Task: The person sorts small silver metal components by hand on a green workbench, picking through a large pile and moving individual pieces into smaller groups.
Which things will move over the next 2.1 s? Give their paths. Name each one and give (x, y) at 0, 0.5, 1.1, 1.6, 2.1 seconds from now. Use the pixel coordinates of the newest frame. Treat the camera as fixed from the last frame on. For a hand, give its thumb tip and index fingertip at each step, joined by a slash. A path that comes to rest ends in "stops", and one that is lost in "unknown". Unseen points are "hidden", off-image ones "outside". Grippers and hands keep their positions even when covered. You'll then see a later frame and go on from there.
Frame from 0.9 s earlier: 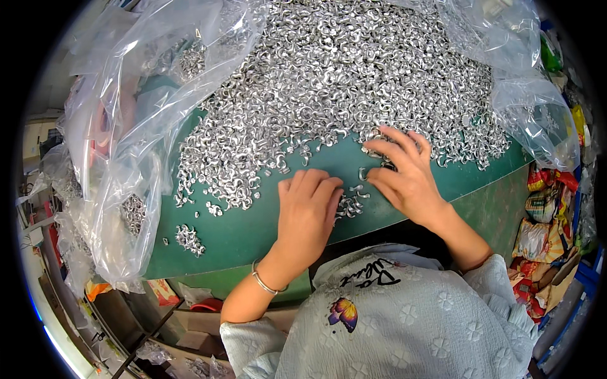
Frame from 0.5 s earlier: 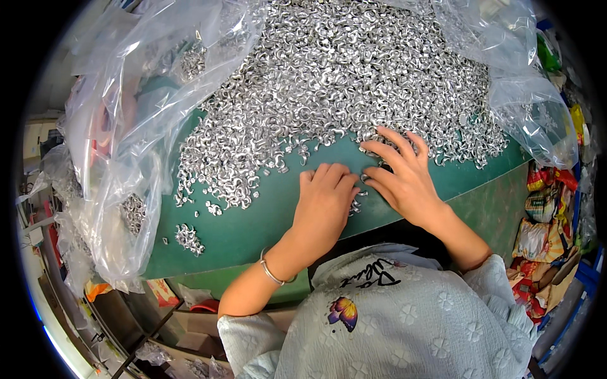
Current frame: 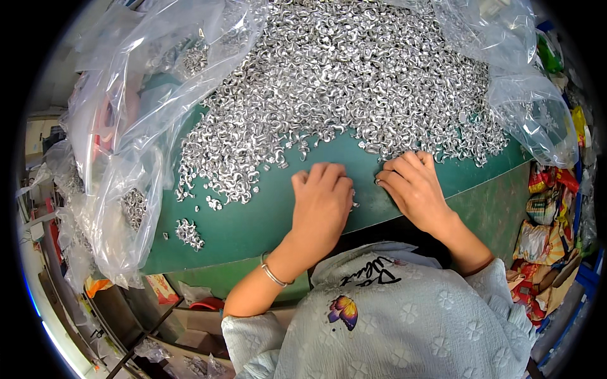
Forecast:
small curved silver metal piece: hidden hidden (330, 158) (299, 175) hidden
left hand: (350, 194)/(352, 184) (266, 197)/(279, 186) (200, 233)/(200, 220) (294, 187)/(295, 173) (275, 202)/(273, 185)
right hand: (383, 185)/(381, 177) (351, 158)/(347, 150) (340, 163)/(339, 157) (304, 181)/(303, 174) (299, 182)/(297, 176)

